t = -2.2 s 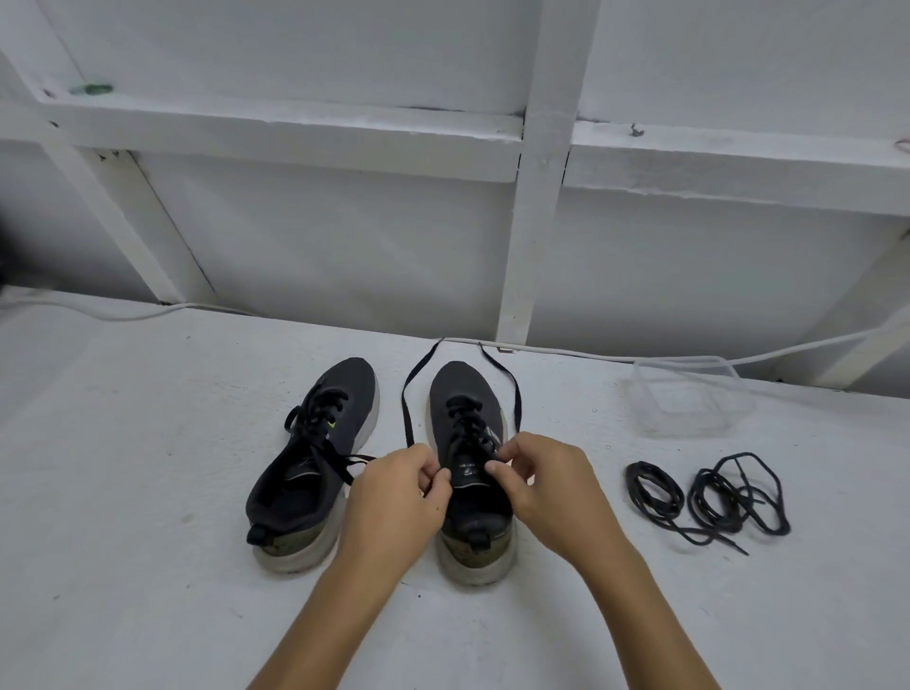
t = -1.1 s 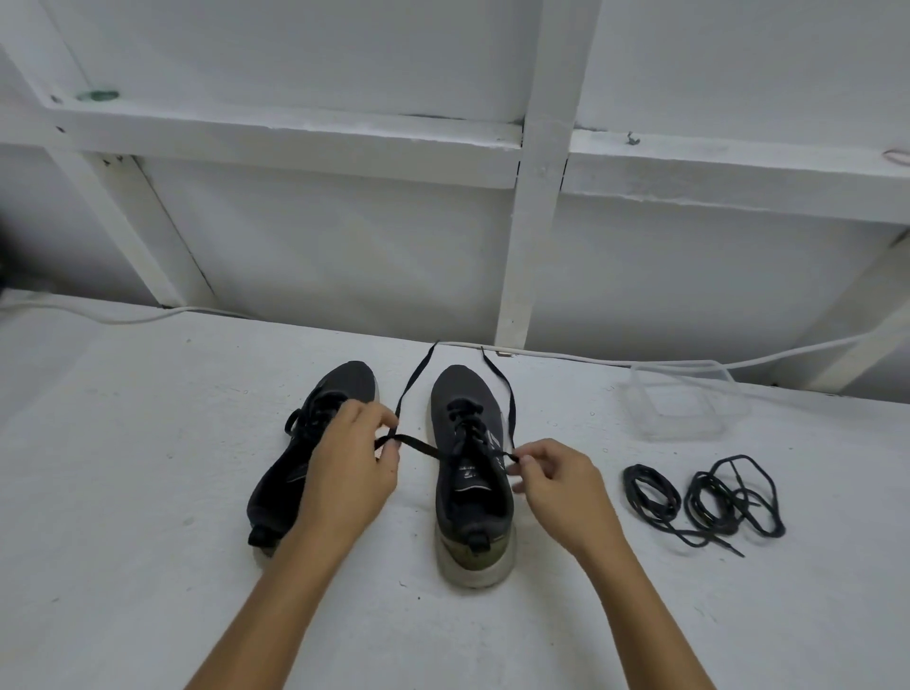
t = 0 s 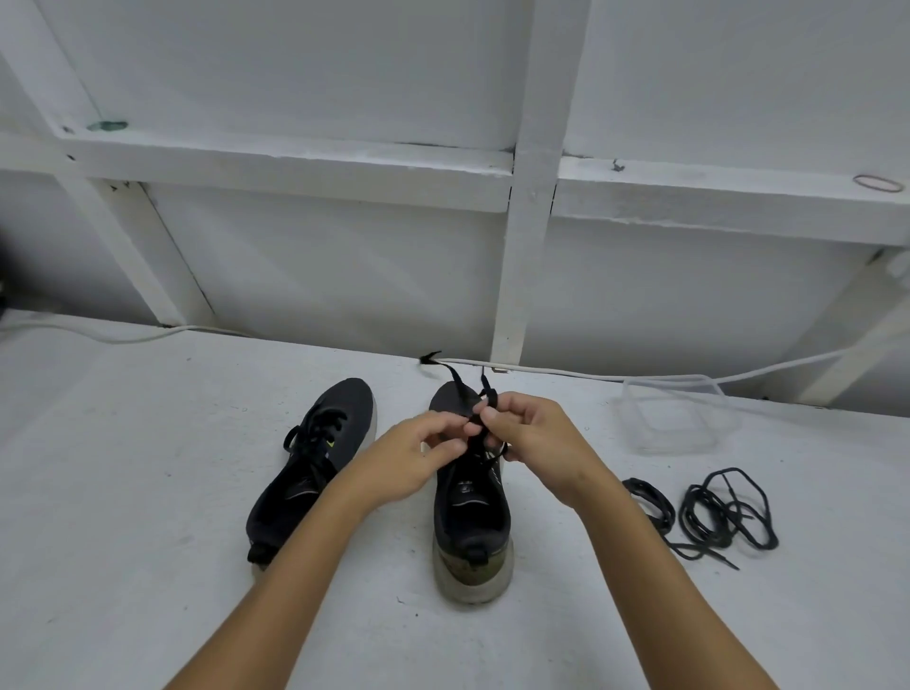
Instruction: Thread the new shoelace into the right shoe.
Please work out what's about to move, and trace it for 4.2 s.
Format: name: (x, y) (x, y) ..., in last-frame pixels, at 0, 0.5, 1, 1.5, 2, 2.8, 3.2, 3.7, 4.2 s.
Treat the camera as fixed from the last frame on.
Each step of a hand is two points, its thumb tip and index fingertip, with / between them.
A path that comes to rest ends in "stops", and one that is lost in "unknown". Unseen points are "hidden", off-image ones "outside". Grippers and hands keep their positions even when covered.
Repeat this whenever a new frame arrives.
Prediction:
flat black shoelace: (473, 430) (479, 426) (468, 436) (459, 440) (465, 447) (467, 461) (467, 449) stops
left hand: (462, 442)/(481, 430) (492, 443)/(475, 445) (443, 427)/(446, 422) (312, 388)/(340, 383) (424, 445)/(442, 430) (420, 465)/(429, 469) (399, 451)/(405, 432) (457, 428)/(445, 394) (452, 433)/(443, 401)
right hand: (484, 412)/(472, 415) (486, 413)/(476, 409) (514, 409)/(504, 418) (519, 437)/(513, 448) (491, 452)/(483, 441) (535, 477)/(509, 473) (552, 452)/(537, 429) (492, 420)/(496, 398) (522, 454)/(498, 450)

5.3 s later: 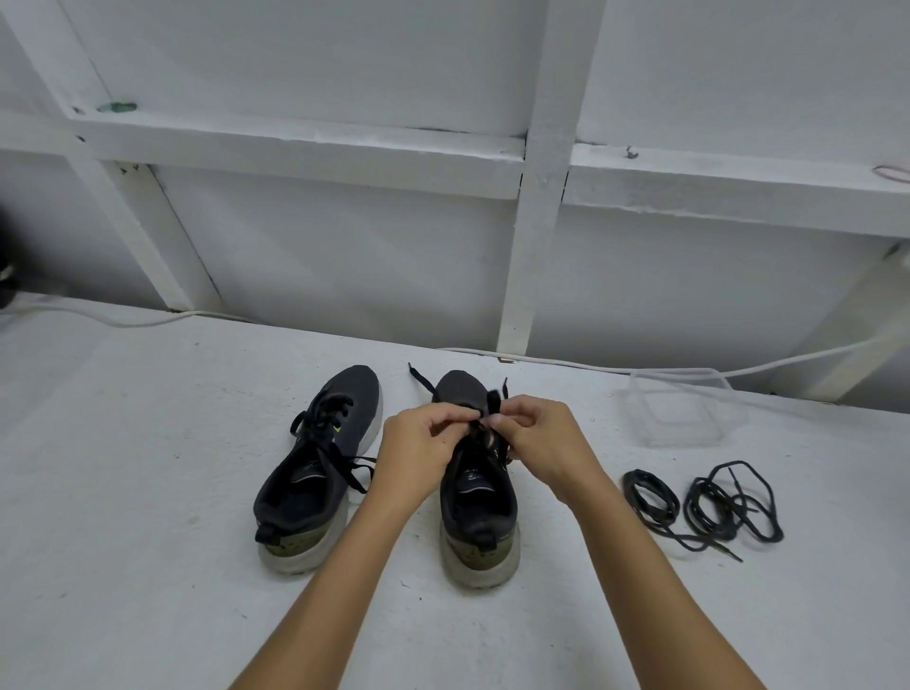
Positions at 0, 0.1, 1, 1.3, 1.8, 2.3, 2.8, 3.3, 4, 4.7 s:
flat black shoelace: (479, 430) (482, 430) (477, 432) (479, 431) (473, 436) (467, 440) stops
left hand: (462, 424)/(477, 412) (468, 424)/(482, 412) (464, 409)/(469, 418) (476, 441)/(477, 427) (466, 415)/(475, 412) (416, 434)/(427, 430) (391, 430)/(402, 430) (411, 433)/(411, 425) (391, 427)/(398, 419) (410, 410)/(424, 438)
right hand: (491, 418)/(486, 414) (488, 419)/(478, 410) (489, 428)/(477, 422) (482, 428)/(472, 420) (486, 442)/(480, 432) (508, 454)/(496, 458) (516, 440)/(519, 457) (483, 467)/(504, 476) (534, 435)/(534, 446) (524, 417)/(512, 415)

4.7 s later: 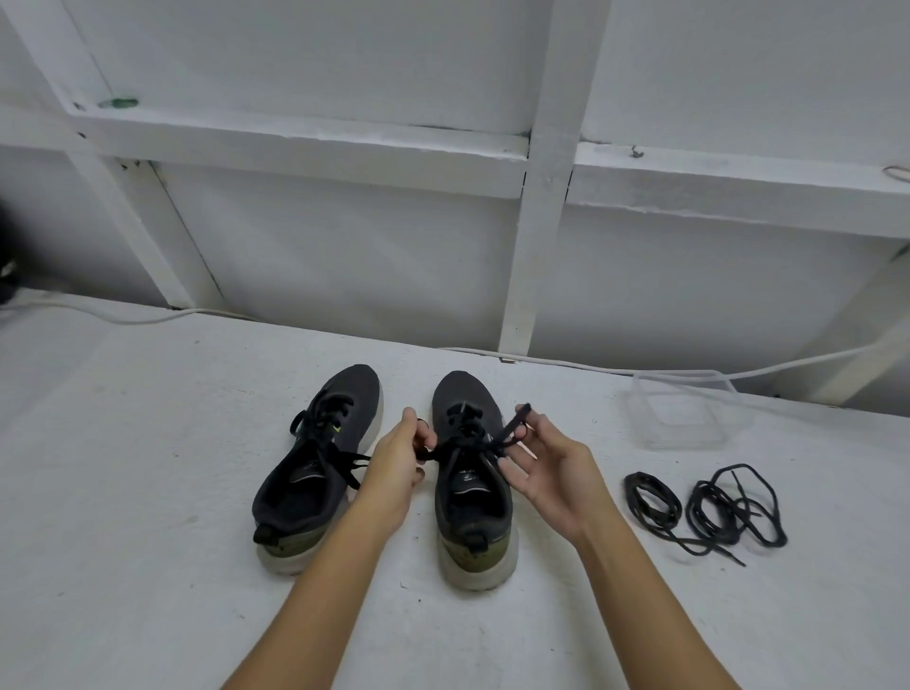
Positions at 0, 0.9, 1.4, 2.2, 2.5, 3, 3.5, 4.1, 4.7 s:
dark grey sneaker: (316, 468) (316, 468) (316, 468) (316, 468) (316, 468) (316, 468) (320, 463) (285, 489) (380, 480)
left hand: (411, 411)/(424, 439) (426, 415)/(448, 411) (428, 409)/(450, 412) (426, 436)/(419, 428) (431, 424)/(443, 435) (444, 454)/(444, 446) (354, 479)/(355, 473) (332, 518)/(327, 512) (432, 520)/(432, 505)
right hand: (525, 418)/(513, 416) (513, 420)/(501, 405) (523, 435)/(510, 424) (523, 430)/(523, 431) (508, 432)/(497, 449) (513, 442)/(509, 434) (471, 509)/(475, 488) (446, 539)/(448, 517) (461, 538)/(467, 531)

